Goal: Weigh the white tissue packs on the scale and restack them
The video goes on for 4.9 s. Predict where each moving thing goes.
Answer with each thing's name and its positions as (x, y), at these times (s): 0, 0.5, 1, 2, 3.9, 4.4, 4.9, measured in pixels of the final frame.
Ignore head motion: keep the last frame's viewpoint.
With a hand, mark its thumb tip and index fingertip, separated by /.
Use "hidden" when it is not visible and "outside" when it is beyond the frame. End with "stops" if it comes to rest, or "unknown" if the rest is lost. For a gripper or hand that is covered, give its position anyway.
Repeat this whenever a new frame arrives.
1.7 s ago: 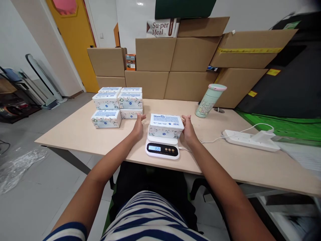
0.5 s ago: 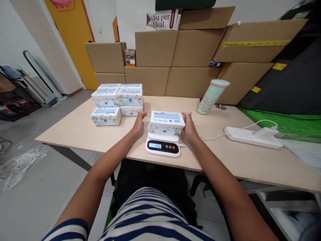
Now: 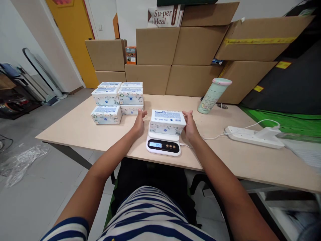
white tissue pack: (167, 123) (168, 115) (172, 100) (176, 99) stops
white tissue pack: (106, 114) (106, 114) (106, 114) (110, 113) (166, 119) stops
left hand: (138, 106)/(149, 110) (147, 107)/(149, 115) (147, 109)/(149, 116) (87, 107)/(104, 104) unknown
right hand: (192, 108)/(179, 110) (167, 124)/(161, 105) (173, 103)/(169, 96) (116, 122)/(114, 112) (188, 112)/(181, 106) unknown

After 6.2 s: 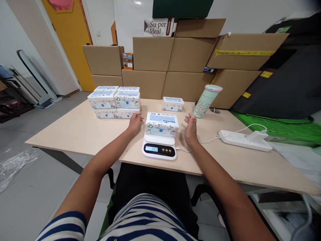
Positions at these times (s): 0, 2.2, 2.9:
white tissue pack: (161, 125) (171, 96) (174, 95)
left hand: (140, 118)/(141, 114) (144, 126)/(150, 124) (145, 128)/(150, 125)
right hand: (196, 115)/(187, 113) (167, 98)/(168, 89) (132, 111)/(126, 99)

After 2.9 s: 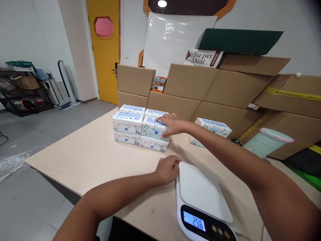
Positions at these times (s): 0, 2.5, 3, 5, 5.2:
white tissue pack: (155, 128) (205, 174) (203, 172) (203, 172) (222, 172)
right hand: (161, 138)/(154, 122) (263, 178)/(229, 159) (267, 177)/(233, 158) (264, 178)/(232, 156) (241, 192)/(235, 156)

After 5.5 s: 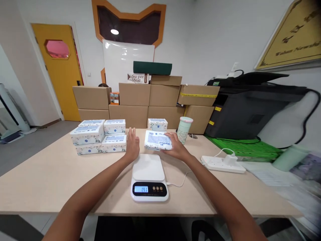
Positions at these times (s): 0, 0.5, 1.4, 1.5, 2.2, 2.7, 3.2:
white tissue pack: (114, 143) (114, 143) (115, 143) (116, 144) (119, 159) (126, 151) (157, 161)
left hand: (135, 136)/(134, 128) (128, 145)/(125, 137) (126, 142)/(123, 139) (127, 139)/(123, 139) (130, 158)/(121, 146) (131, 152)/(128, 134) (158, 169)/(163, 150)
right hand: (160, 151)/(163, 134) (168, 145)/(165, 138) (163, 145)/(162, 135) (164, 146)/(163, 136) (180, 146)/(182, 139) (177, 148)/(179, 140) (176, 148)/(175, 140)

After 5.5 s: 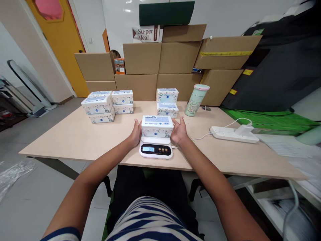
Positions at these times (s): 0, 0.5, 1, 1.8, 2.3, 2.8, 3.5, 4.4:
white tissue pack: (157, 126) (155, 126) (156, 127) (156, 127) (156, 127) (156, 127) (155, 123) (165, 102)
right hand: (181, 115)/(169, 115) (178, 116)/(166, 117) (178, 118)/(169, 119) (180, 118)/(172, 120) (178, 115)/(172, 115) (179, 115)/(173, 114) (157, 133)/(159, 118) (174, 107)/(168, 100)

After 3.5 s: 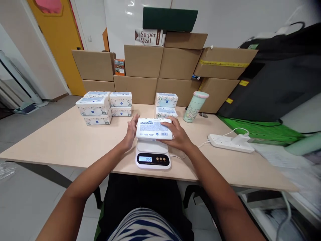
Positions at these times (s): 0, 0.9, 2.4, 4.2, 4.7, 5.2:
white tissue pack: (154, 129) (165, 107) (168, 108) stops
white tissue pack: (121, 99) (121, 99) (120, 105) (157, 133) stops
left hand: (127, 119)/(139, 112) (124, 120)/(127, 117) (128, 125)/(134, 126) unknown
right hand: (157, 140)/(159, 124) (173, 113)/(168, 106) (121, 106)/(119, 97) (182, 120)/(172, 116) (176, 122)/(161, 122) (180, 123)/(170, 118)

